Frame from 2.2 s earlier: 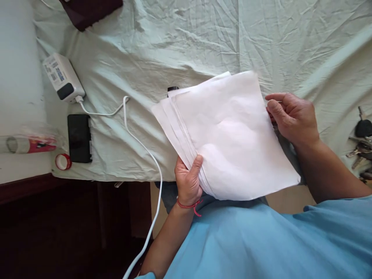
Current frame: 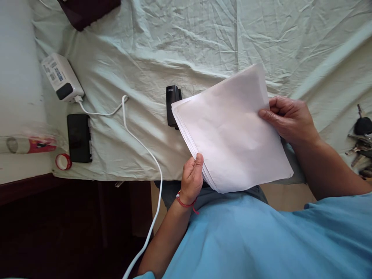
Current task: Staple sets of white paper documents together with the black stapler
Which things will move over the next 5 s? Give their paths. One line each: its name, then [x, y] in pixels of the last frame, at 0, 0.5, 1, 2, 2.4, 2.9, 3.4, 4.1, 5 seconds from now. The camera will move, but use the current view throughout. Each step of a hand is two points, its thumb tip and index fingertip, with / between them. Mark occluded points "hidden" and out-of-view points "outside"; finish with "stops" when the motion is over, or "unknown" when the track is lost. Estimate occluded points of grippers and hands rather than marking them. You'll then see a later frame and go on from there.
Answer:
right hand: [255, 116]/[259, 113] [255, 114]/[257, 113] [257, 111]/[261, 110] [257, 110]/[261, 112] [261, 106]/[264, 110] [258, 109]/[258, 110] [255, 113]/[258, 112] stops

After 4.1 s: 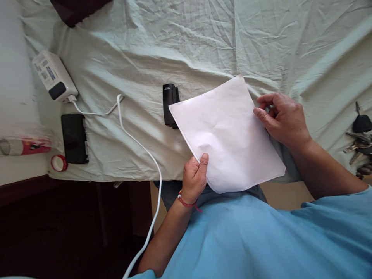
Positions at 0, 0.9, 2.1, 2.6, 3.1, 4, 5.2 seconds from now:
stack of white paper sheets: [228, 136] [226, 135] [225, 136] [241, 155] [246, 153] [242, 129] [245, 148]
left hand: [207, 152]/[210, 162] [204, 153]/[202, 169] [200, 150]/[205, 161] [200, 149]/[205, 150] [216, 154]/[217, 152] [215, 157]/[220, 160] [210, 125]/[202, 111]
right hand: [254, 110]/[255, 105] [257, 111]/[255, 108] [256, 111]/[254, 109] [264, 97]/[258, 118] [252, 115]/[255, 120] [264, 98]/[266, 106] [251, 124]/[255, 128]

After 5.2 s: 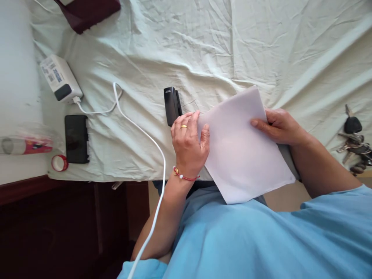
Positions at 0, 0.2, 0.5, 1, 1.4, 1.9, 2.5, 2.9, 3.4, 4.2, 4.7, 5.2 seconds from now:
left hand: [209, 126]/[202, 113] [211, 129]/[205, 113] [210, 130]/[203, 114] [201, 132]/[199, 119] [199, 137]/[198, 122] [196, 133]/[200, 129] [199, 128]/[201, 125] [202, 127]/[205, 123] [200, 124]/[202, 124] [196, 123]/[200, 119] [197, 123]/[201, 120] [200, 124]/[201, 120]
right hand: [248, 124]/[253, 129] [249, 128]/[253, 128] [251, 127]/[252, 129] [250, 124]/[250, 128] [249, 126]/[253, 130] [249, 130]/[250, 130] [248, 130]/[248, 125] [248, 129]/[250, 126] [251, 127]/[249, 125] [253, 123]/[246, 120] stops

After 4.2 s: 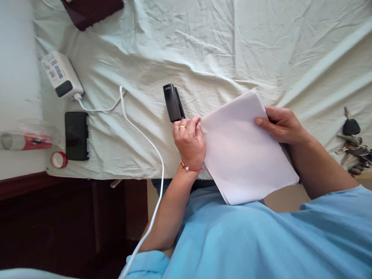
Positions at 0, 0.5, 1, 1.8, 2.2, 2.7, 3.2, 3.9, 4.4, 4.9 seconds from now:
left hand: [196, 122]/[201, 118] [198, 122]/[201, 119] [200, 123]/[201, 119] [200, 126]/[202, 124] [200, 124]/[204, 123] [203, 131]/[208, 129] [199, 126]/[203, 125] [196, 125]/[200, 125] [200, 138]/[177, 126] [199, 132]/[190, 120]
right hand: [254, 123]/[246, 120] [254, 123]/[247, 121] [254, 123]/[247, 121] [266, 104]/[256, 119] [259, 106]/[254, 114] [258, 104]/[254, 112] [250, 114]/[253, 118] [252, 115]/[255, 122] [257, 113]/[255, 116] [256, 115]/[256, 123]

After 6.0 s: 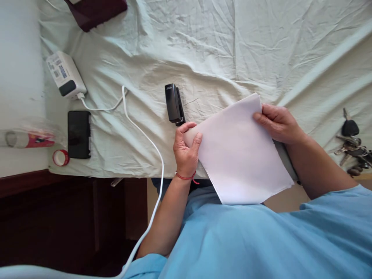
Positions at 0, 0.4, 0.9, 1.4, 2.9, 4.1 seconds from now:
stack of white paper sheets: [239, 150] [242, 147] [241, 147] [236, 144] [229, 146] [224, 143]
left hand: [201, 133]/[194, 125] [201, 133]/[191, 121] [200, 130]/[191, 128] [191, 128]/[190, 129] [179, 134]/[182, 114] unknown
right hand: [252, 117]/[251, 120] [258, 108]/[253, 113] [257, 110]/[254, 116] [243, 115]/[261, 124] [237, 116]/[251, 121] [232, 115]/[251, 120]

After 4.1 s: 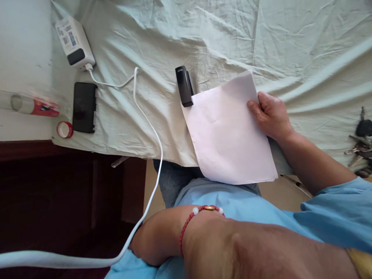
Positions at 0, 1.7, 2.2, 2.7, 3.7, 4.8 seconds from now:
stack of white paper sheets: [231, 131] [232, 128] [232, 130] [232, 130] [235, 121] [236, 122]
right hand: [243, 102]/[263, 109] [245, 100]/[263, 109] [246, 102]/[262, 111] [244, 102]/[263, 110] [252, 92]/[269, 105] [248, 96]/[266, 106]

